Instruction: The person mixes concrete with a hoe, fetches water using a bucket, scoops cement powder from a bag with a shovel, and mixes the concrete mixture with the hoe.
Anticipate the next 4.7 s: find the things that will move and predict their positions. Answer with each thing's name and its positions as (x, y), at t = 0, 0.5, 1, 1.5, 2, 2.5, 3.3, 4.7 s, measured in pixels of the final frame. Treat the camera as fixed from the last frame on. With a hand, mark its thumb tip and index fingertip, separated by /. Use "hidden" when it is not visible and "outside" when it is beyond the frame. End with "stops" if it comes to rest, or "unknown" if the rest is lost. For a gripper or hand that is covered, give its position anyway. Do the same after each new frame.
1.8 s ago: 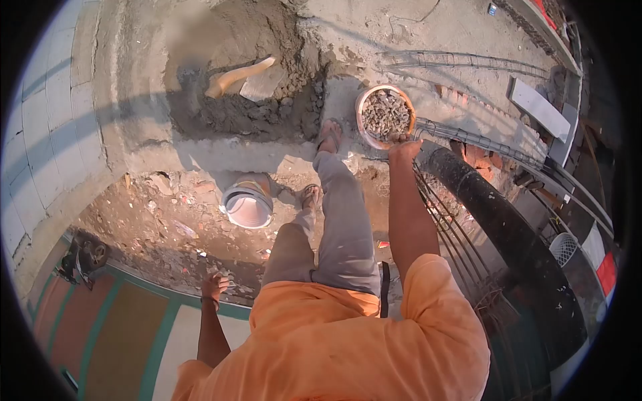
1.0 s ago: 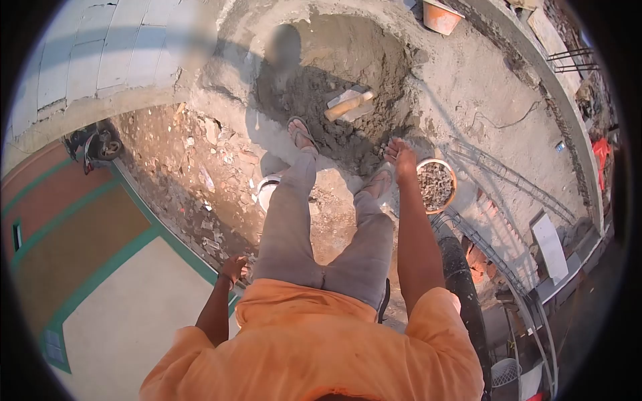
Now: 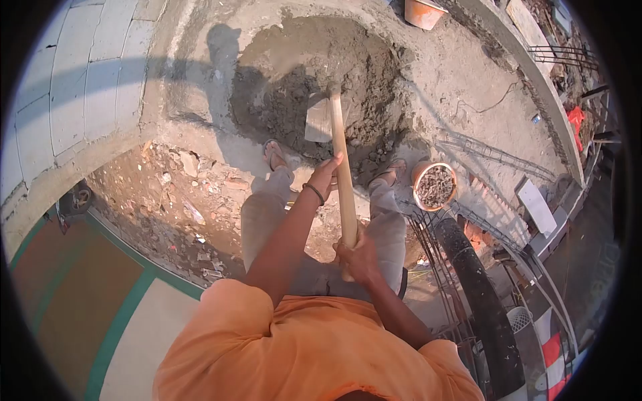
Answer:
hoe with wooden handle: (340, 150) (291, 67) (329, 93) (303, 134) (295, 142) (350, 111) (284, 152) (311, 141)
left hand: (338, 153)/(340, 163) (292, 98)/(286, 85) (308, 139)/(304, 133) (286, 178)/(281, 169) (239, 196)/(238, 191) (277, 159)/(276, 150) (184, 168)/(185, 163) (255, 215)/(261, 182)
right hand: (338, 244)/(348, 221) (243, 198)/(260, 189) (279, 143)/(290, 143) (296, 160)/(301, 162) (275, 140)/(279, 142) (335, 93)/(335, 96) (250, 139)/(251, 141) (306, 129)/(306, 129)

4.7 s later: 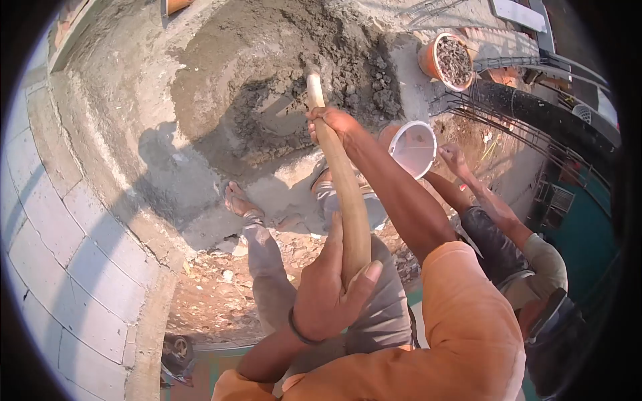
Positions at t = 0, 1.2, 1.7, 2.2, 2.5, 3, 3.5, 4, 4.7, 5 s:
hoe with wooden handle: (323, 122) (434, 184) (423, 155) (251, 100) (262, 139) (449, 187) (434, 187) (371, 154) (252, 184) (222, 117)
left hand: (379, 271)/(338, 220) (320, 302)/(325, 274) (309, 262)/(306, 251) (278, 175)/(266, 174) (282, 197)/(265, 186) outside/(432, 344) (304, 242)/(304, 234) (357, 320)/(339, 307) (267, 305)/(258, 285) (244, 202)/(234, 190)
right hand: (308, 114)/(307, 115) (405, 191)/(408, 190) (384, 183)/(391, 173) (249, 98)/(253, 97) (264, 125)/(266, 127) (430, 185)/(426, 188) (383, 199)/(393, 193) (356, 187)/(354, 185) (256, 197)/(259, 196) (224, 119)/(231, 119)

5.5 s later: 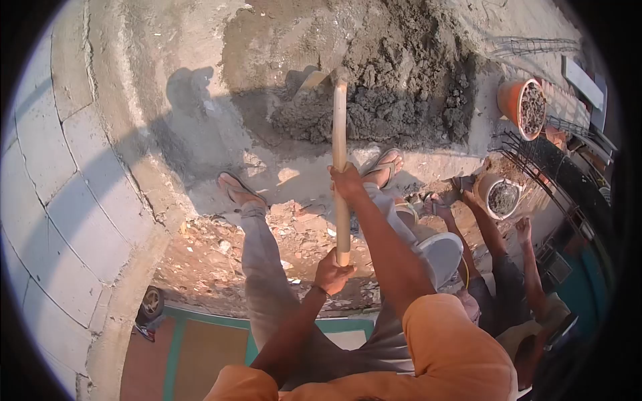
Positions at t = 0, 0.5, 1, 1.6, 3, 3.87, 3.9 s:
hoe with wooden handle: (339, 140) (415, 90) (321, 176) (329, 52) (547, 316) (448, 64) (439, 52)
left hand: (355, 267)/(348, 252) (386, 198)/(380, 181) (230, 232)/(230, 229) (356, 174)/(346, 159) outside (421, 211)/(411, 191) (427, 194)/(416, 173)
right hand: (329, 168)/(336, 169) (405, 87)/(407, 90) (293, 183)/(298, 181) (324, 53)/(331, 53) (531, 294)/(527, 291) (430, 74)/(432, 77) (421, 61)/(423, 64)

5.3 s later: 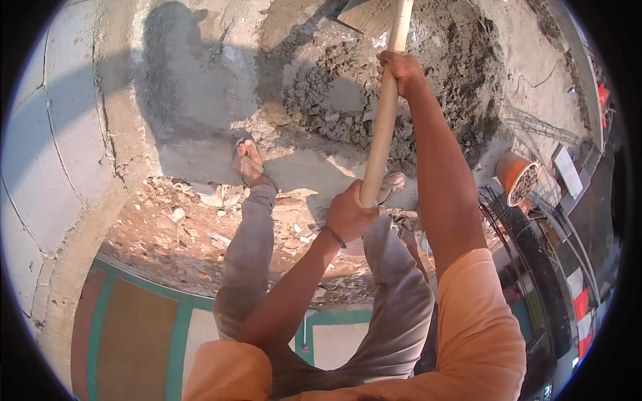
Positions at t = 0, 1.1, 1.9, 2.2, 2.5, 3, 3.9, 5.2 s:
hoe with wooden handle: (395, 52) (514, 334) (502, 238) (492, 192) (401, 179) (295, 4) (408, 171) (378, 158)
left hand: (381, 208)/(367, 189) outside (369, 319)/(374, 304) (427, 334)/(421, 312) (358, 355)/(348, 327) (273, 226)/(271, 198) (370, 306)/(365, 293) (360, 295)/(355, 284)
right hand: (380, 58)/(380, 61) (497, 315)/(494, 313) (487, 252)/(489, 247) (469, 204)/(469, 198) (380, 202)/(382, 196) (293, 14)/(305, 17) (389, 194)/(395, 193) (363, 189)/(372, 185)

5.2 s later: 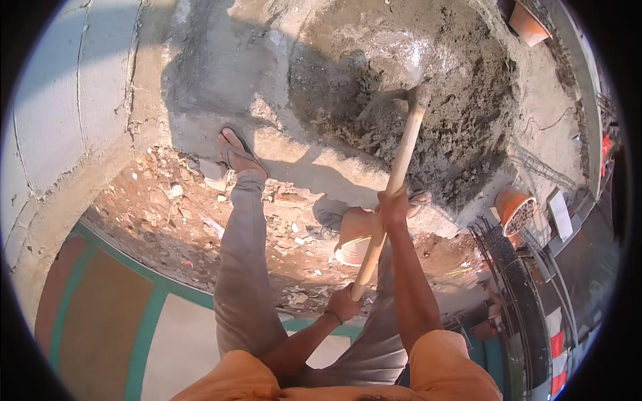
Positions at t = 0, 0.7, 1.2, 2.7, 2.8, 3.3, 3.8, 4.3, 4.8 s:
hoe with wooden handle: (401, 165) (389, 121) (441, 173) (262, 12) (266, 4) (309, 78) (271, 129) (300, 9) (234, 105)
left hand: (362, 297)/(357, 286) (411, 245)/(405, 241) (381, 299)/(376, 289) (210, 166)/(210, 154) (227, 158)/(227, 146) (270, 225)/(266, 215) (196, 231)/(201, 221) (272, 150)/(277, 138) (170, 222)/(171, 213)
right hand: (383, 192)/(391, 189) (380, 130)/(390, 126) (418, 202)/(427, 199) (236, 32)/(255, 28) (250, 19)/(264, 22) (284, 99)/(295, 98) (274, 130)/(278, 132) (293, 24)/(306, 30) (208, 124)/(225, 123)

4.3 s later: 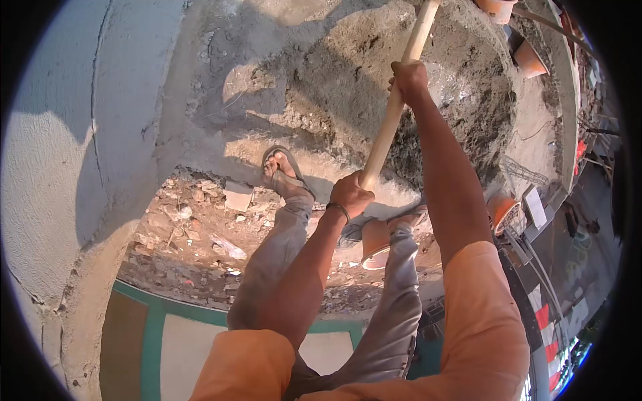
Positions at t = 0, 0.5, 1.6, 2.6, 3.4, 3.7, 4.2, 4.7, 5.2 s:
hoe with wooden handle: (411, 55) (326, 140) (415, 142) (477, 155) (441, 205) (499, 124) (481, 89) (448, 173) (494, 98)
left hand: (370, 192)/(367, 177) (242, 272)/(237, 260) (382, 263)/(378, 251) (397, 253)/(391, 240) (384, 306)/(379, 298) (421, 221)/(417, 210) (466, 155)/(461, 145) (419, 244)/(417, 234) (446, 152)/(447, 143)
right hand: (394, 64)/(400, 71) (290, 159)/(306, 156) (399, 154)/(401, 156) (459, 154)/(457, 153) (423, 226)/(423, 226) (482, 135)/(483, 131) (472, 87)/(466, 92) (433, 198)/(434, 197) (479, 105)/(477, 106)

